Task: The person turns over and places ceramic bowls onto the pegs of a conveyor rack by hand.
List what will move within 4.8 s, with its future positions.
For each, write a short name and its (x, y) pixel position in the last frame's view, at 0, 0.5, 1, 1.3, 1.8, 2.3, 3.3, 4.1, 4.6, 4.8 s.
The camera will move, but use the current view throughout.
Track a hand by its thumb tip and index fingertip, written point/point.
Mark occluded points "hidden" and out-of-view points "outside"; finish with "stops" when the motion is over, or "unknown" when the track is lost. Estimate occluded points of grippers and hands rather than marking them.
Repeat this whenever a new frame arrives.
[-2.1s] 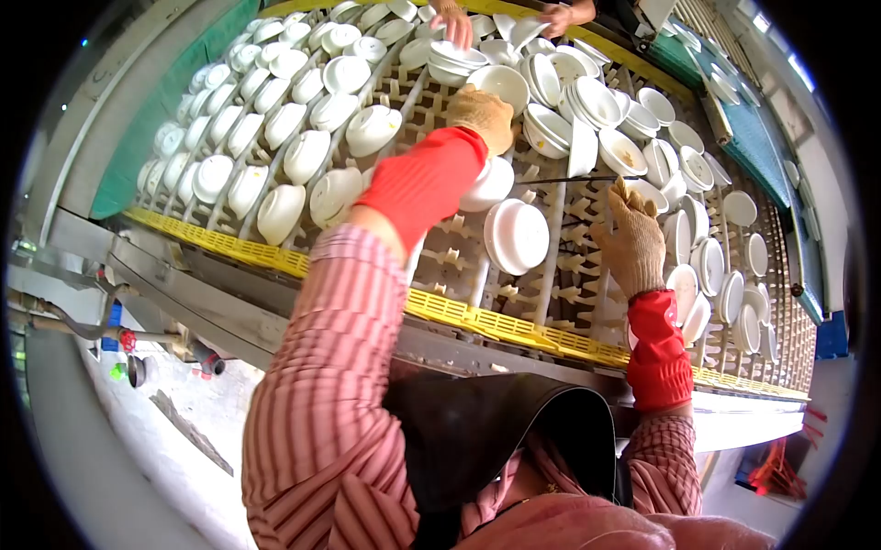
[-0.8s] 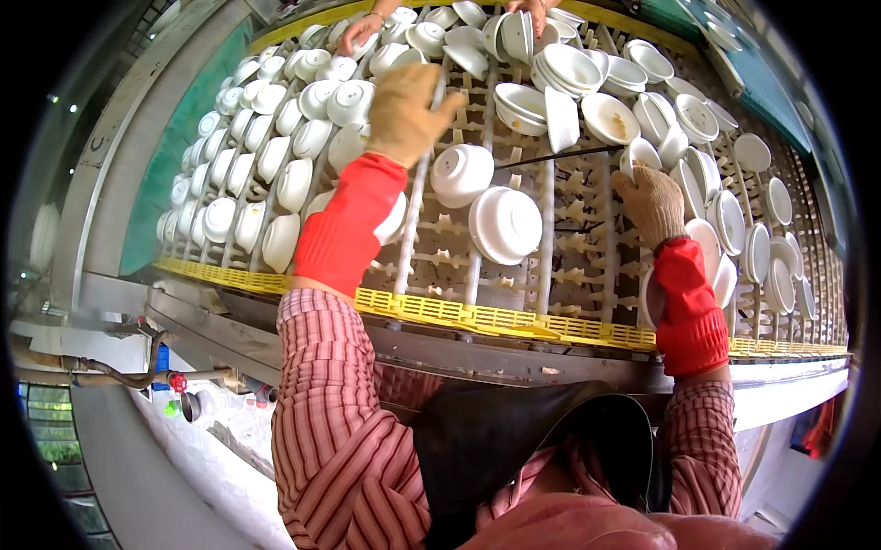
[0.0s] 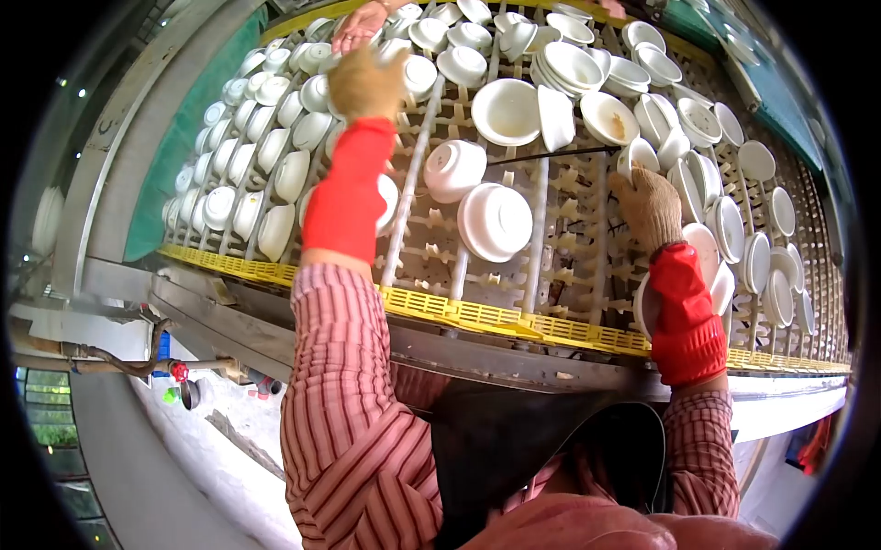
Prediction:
white ceramic bowl: (507, 111) (507, 111) (507, 111) (525, 118) (517, 108) (421, 75) (405, 135) hidden hidden hidden
black chopstick: (551, 154) (551, 154) (551, 154) (551, 154) (551, 154) (551, 154) (551, 154) (551, 154) (558, 155) (570, 188)
white ceramic bowl: (637, 158) (634, 161) (634, 163) (632, 164) (622, 168) (612, 171) (572, 197) (574, 224) stops
white ceramic bowl: hidden hidden hidden hidden hidden hidden hidden (677, 182) (683, 207) (689, 222)
left hand: (398, 49)/(373, 45) (369, 71)/(331, 72) (468, 117)/(463, 94) (490, 125)/(491, 115) (529, 126)/(513, 127) (433, 77)/(412, 78) (418, 184)/(393, 186) (505, 87)/(473, 78) (538, 170)/(527, 138) (536, 180)/(532, 176)
right hand: (614, 175)/(629, 178) (610, 179)/(626, 185) (611, 181)/(622, 186) (611, 182)/(624, 189) (608, 188)/(619, 194) (605, 197)/(614, 196) (623, 201)/(616, 166) (660, 202)/(664, 205) (688, 208)/(682, 194) (697, 216)/(695, 196)

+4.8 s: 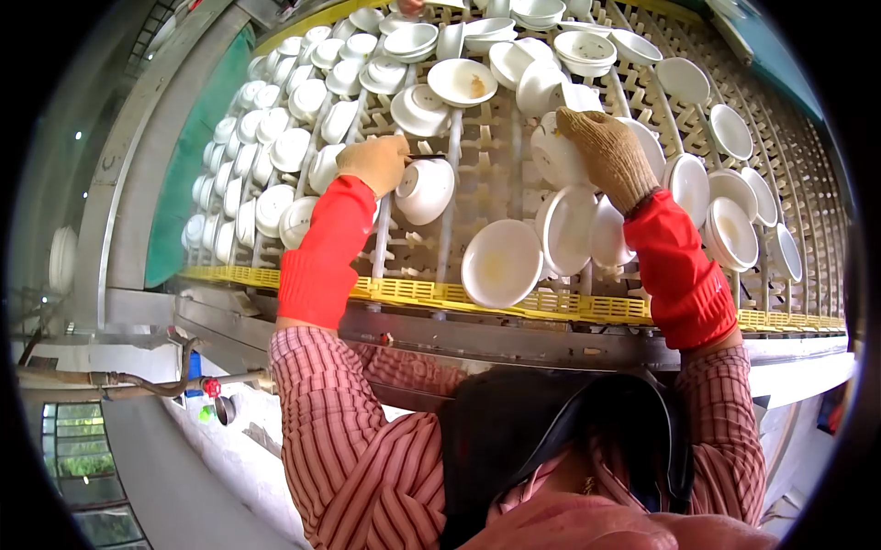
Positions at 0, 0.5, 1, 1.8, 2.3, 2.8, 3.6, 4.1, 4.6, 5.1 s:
white ceramic bowl: (560, 151) (381, 89) (373, 114) (362, 146) (366, 151) (366, 151) (366, 151) hidden hidden hidden
white ceramic bowl: (501, 263) (501, 263) (501, 263) (501, 263) (513, 246) (457, 219) (509, 246) hidden hidden hidden
white ceramic bowl: (567, 230) (567, 230) (567, 230) (567, 230) (565, 188) (591, 167) (612, 224) stops
white ceramic bowl: (641, 148) (641, 148) (641, 148) (626, 148) (553, 189) stops
white ceramic bowl: hidden hidden hidden hidden (599, 142) (599, 142) (599, 142) (590, 155) (605, 154) (667, 228)
left hand: (399, 157)/(401, 154) (401, 151)/(396, 158) (451, 96)/(422, 78) (348, 136)/(327, 150) (554, 281)/(520, 265) (431, 157)/(452, 176) (544, 134)/(516, 120) (473, 56)/(458, 58) (558, 63)/(531, 61) (550, 70)/(511, 75)
right hand: (572, 142)/(559, 121) (439, 86)/(440, 68) (566, 187)/(563, 128) (629, 101)/(619, 105) (542, 204)/(538, 157) (581, 143)/(565, 129) (748, 156)/(751, 139) (676, 203)/(677, 173) (674, 201)/(684, 199) (726, 224)/(724, 187)

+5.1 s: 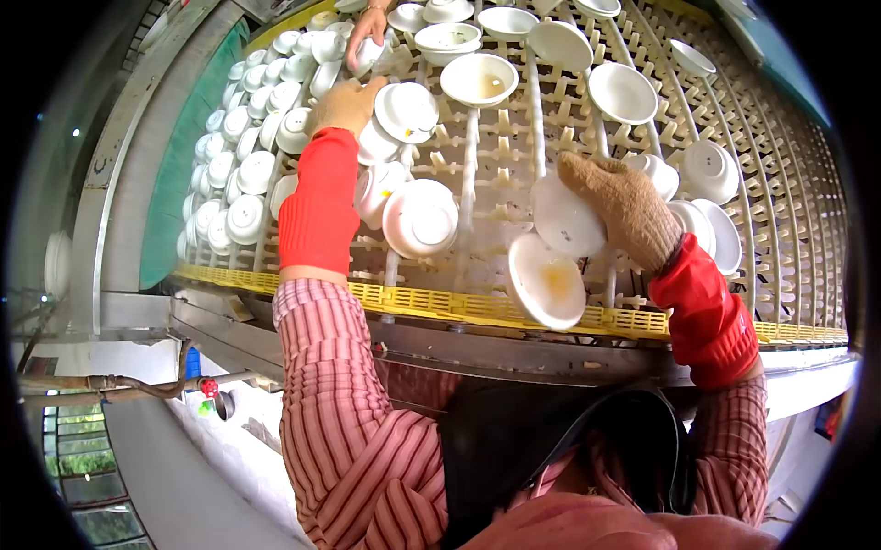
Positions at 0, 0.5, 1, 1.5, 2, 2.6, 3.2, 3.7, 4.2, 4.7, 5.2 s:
white ceramic bowl: (569, 216) (544, 131) (578, 164) (578, 164) (578, 164) (578, 164) (578, 164) (578, 164) (571, 149) stops
white bowl with yellow stain: (546, 280) (549, 271) (549, 271) (549, 271) (549, 271) (549, 271) (562, 274) (490, 177) (491, 187) stops
white bowl with brown residue: (479, 80) (479, 80) (492, 81) (428, 121) (437, 119) stops
white ceramic bowl: (622, 94) (622, 94) (622, 94) (622, 94) (621, 94) (498, 79) stops
white ceramic bowl: (692, 228) (679, 233) (666, 238) (670, 245) (669, 244) (666, 241) (687, 252) (685, 255) (635, 115) stops
white bowl with red stain: hidden hidden hidden hidden hidden hidden hidden hidden (674, 290) (666, 281) (680, 248)
white ceramic bowl: hidden hidden hidden hidden hidden hidden hidden hidden (710, 232) (716, 230) (737, 261)
left hand: (378, 78)/(358, 90) (399, 82)/(401, 73) (503, 97)/(494, 61) (420, 81)/(385, 88) (633, 134)/(612, 110) (494, 71)/(460, 74) (581, 315)/(564, 282) (581, 203)/(556, 155) (579, 151)/(543, 125) (681, 342)/(669, 318) (689, 291)/(677, 284)
right hand: (568, 200)/(563, 153) (581, 171)/(587, 124) (658, 239)/(667, 166) (674, 219)/(678, 174) (700, 214)/(693, 173) (705, 227)/(682, 210) (723, 231)/(703, 204) (710, 250)/(700, 211) (707, 123)/(703, 90) (712, 253)/(703, 227) (746, 163)/(727, 156)

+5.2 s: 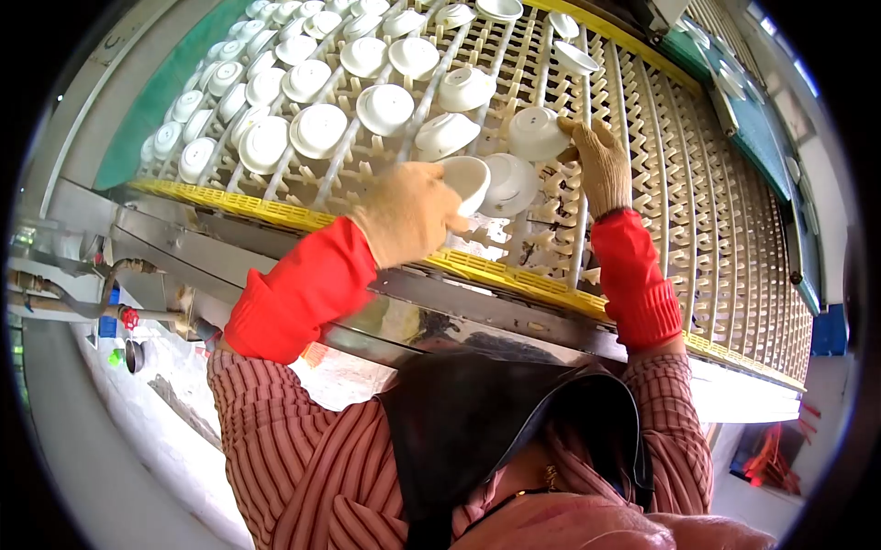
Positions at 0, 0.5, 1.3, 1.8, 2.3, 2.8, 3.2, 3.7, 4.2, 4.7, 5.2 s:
white bowl with red stain: (461, 184) (418, 182) (351, 181) (351, 181) (351, 181) hidden hidden hidden hidden hidden hidden
white ceramic bowl: (507, 184) (507, 184) (524, 186) (537, 185) (532, 203) hidden hidden hidden hidden hidden hidden
white ceramic bowl: (538, 133) (526, 117) (515, 113) (515, 113) (515, 113) hidden hidden hidden hidden hidden hidden
left hand: (453, 217)/(441, 209) (423, 131)/(395, 109) (522, 209)/(517, 149) (543, 194)/(511, 143) (644, 250)/(618, 234) (653, 246)/(638, 225) (666, 238)/(648, 215) (681, 250)/(662, 225) (714, 259)/(700, 239) (718, 259)/(702, 244) (725, 272)/(710, 259)
right hand: (576, 122)/(564, 123) (539, 107)/(540, 92) (642, 253)/(639, 233) (666, 262)/(663, 246) (690, 263)/(674, 253) (722, 283)/(719, 275) (741, 265)/(735, 257) (763, 263)/(758, 256) (762, 282)/(771, 264) (787, 291)/(797, 285) (802, 336)/(800, 335)

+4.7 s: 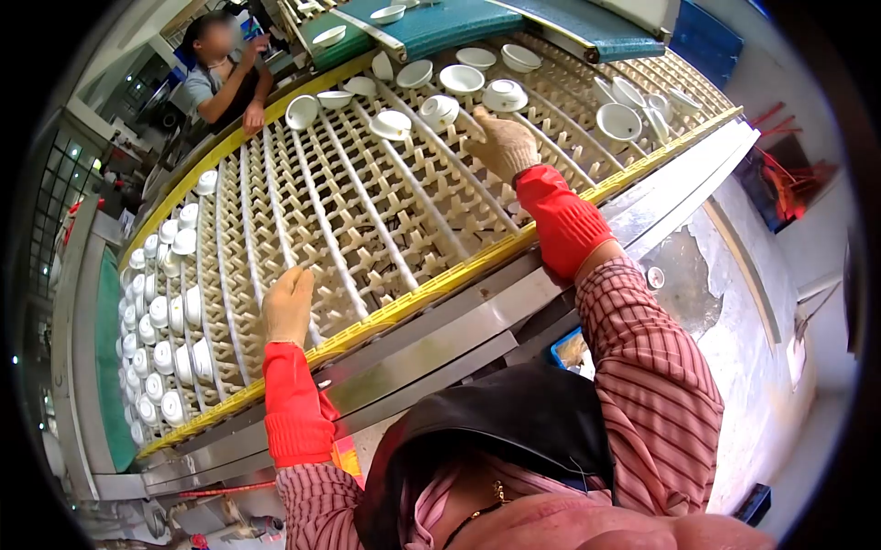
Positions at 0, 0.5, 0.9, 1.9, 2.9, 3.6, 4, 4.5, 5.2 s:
white ceramic bowl: (618, 121) (617, 115) (503, 96) (503, 96) (421, 215) (374, 292) (333, 258) (357, 248) (395, 219)
white ceramic bowl: hidden hidden hidden (375, 236) (271, 295) (266, 303) stops
white ceramic bowl: hidden hidden hidden hidden hidden (457, 106) (461, 106) (450, 123) (505, 115)
left hand: (306, 274)/(302, 274) (321, 272)/(310, 278) (368, 248)/(339, 232) (400, 242)/(379, 250) (269, 290)/(257, 299) (380, 258)/(364, 261) (327, 244)/(313, 246) (338, 223)/(315, 216) (397, 224)/(391, 192)
right hand: (469, 145)/(483, 119) (616, 115)/(617, 115) (534, 111)/(542, 115) (592, 98)/(601, 82) (425, 215)/(396, 187) (454, 118)/(457, 93) (466, 112)/(453, 80) (427, 118)/(435, 118) (478, 101)/(485, 89)

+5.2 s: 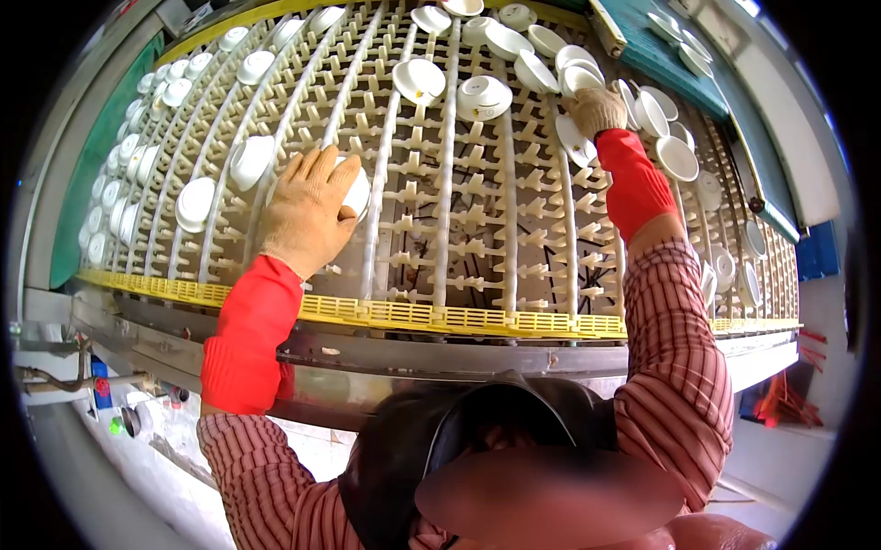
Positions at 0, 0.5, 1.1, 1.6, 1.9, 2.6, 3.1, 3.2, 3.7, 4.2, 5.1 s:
white ceramic bowl: (350, 188) (348, 176) (285, 202) stops
white ceramic bowl: (581, 82) (380, 88) (367, 112) (367, 112) (367, 112) (367, 112) (388, 104) (389, 116) (383, 133) stops
white ceramic bowl: hidden (584, 86) (599, 93) (534, 192) (503, 188) (418, 208) stops
white ceramic bowl: hidden hidden hidden (613, 110) (586, 92) (428, 147) stops
white ceramic bowl: hidden hidden hidden hidden hidden (633, 116) (624, 106) (622, 105) (618, 104) (615, 145) (603, 259)
left hand: (338, 202)/(353, 157) (360, 186)/(352, 148) (364, 179)/(352, 151) (489, 214)/(486, 170) (498, 216)/(466, 217) (385, 163)/(372, 157) (412, 104)/(375, 90) (413, 115)/(379, 104) (471, 219)/(453, 181) (603, 232)/(599, 183) (603, 278)/(595, 223)
right hand: (560, 101)/(578, 94) (418, 58)/(404, 66) (521, 82)/(542, 71) (509, 168)/(491, 135) (563, 103)/(577, 102) (551, 94)/(560, 77) (611, 122)/(618, 109) (607, 118)/(617, 106) (600, 113)/(619, 86) (612, 132)/(603, 125) (646, 168)/(658, 140)

